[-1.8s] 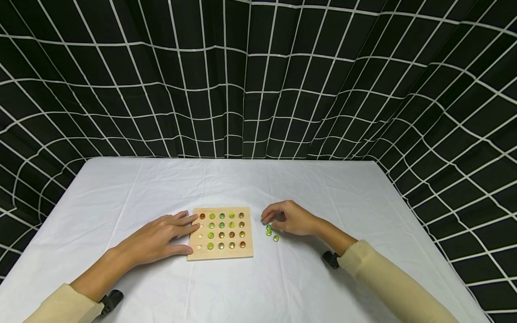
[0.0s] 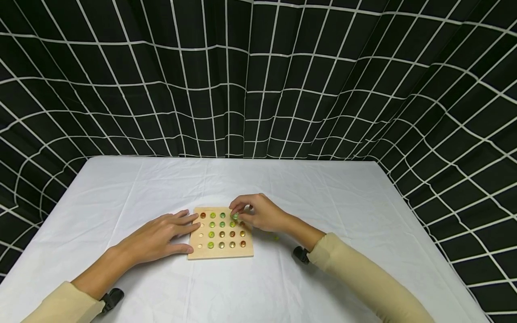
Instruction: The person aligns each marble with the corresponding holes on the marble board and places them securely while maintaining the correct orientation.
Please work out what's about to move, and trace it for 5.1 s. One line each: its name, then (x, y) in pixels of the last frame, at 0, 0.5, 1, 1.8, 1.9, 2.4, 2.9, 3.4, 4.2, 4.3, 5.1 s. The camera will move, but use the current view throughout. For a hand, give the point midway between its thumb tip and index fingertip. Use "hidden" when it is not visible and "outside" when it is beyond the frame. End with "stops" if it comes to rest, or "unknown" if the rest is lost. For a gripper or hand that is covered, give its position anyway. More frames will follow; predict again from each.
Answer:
teal-green glass marble: (234, 216) (218, 219) (207, 222) (201, 224) stops
lime-green glass marble: (276, 238) (276, 238) (276, 238) (276, 238) (276, 238) (276, 238) (276, 238) (276, 238) (275, 235) (273, 233) (229, 224)
right hand: (239, 215) (220, 218) (209, 221) (205, 221) (209, 220) (242, 216) (271, 228) (280, 236) (278, 234) (276, 232) (232, 223)

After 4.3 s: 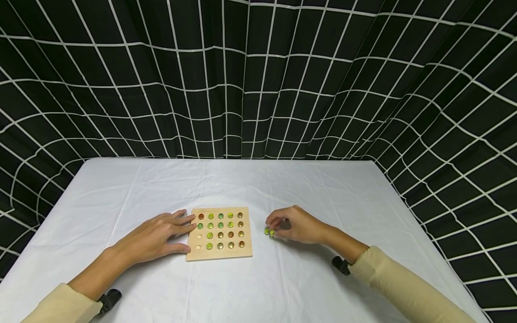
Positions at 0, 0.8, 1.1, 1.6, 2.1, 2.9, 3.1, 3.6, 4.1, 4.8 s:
lime-green glass marble: (271, 233) (227, 225) (215, 226) (203, 231) (199, 234) stops
right hand: (275, 232) (231, 224) (218, 225) (205, 230) (201, 233) (229, 217) (240, 216) (262, 225) (270, 231) (267, 228)

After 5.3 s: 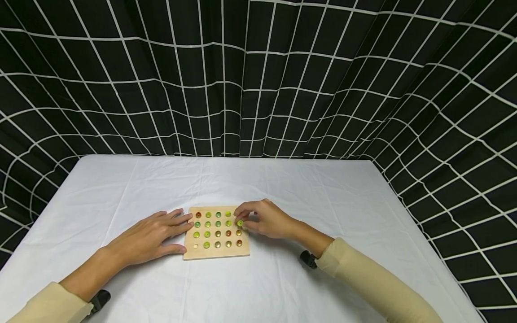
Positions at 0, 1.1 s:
lime-green glass marble: (240, 223) (197, 240)
right hand: (243, 222) (199, 238)

